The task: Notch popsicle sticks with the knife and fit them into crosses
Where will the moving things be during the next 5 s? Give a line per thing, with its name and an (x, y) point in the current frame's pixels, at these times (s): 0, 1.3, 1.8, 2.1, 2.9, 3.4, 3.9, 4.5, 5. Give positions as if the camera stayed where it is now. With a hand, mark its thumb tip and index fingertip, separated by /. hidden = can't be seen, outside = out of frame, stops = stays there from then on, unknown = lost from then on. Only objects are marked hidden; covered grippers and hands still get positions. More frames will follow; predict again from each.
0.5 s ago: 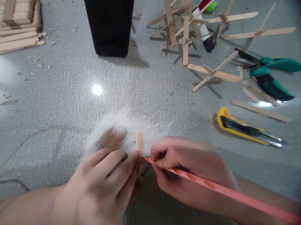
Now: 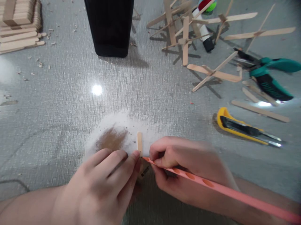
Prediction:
pink pencil: (221, 189) (223, 188) (223, 190) (222, 188) (221, 183) (222, 178) (199, 180) (178, 182) (179, 179)
clear triangular ruler: (142, 169) (142, 169) (142, 169) (142, 169) (142, 169) (142, 169) (142, 170) (134, 154) (135, 151)
left hand: (137, 179)/(141, 163) (137, 180)/(140, 163) (137, 181)/(141, 162) (136, 181)/(140, 164) (138, 182)/(141, 164) (137, 182)/(140, 164) (135, 177)/(140, 168) (132, 167)/(137, 162) (131, 167)/(138, 155)

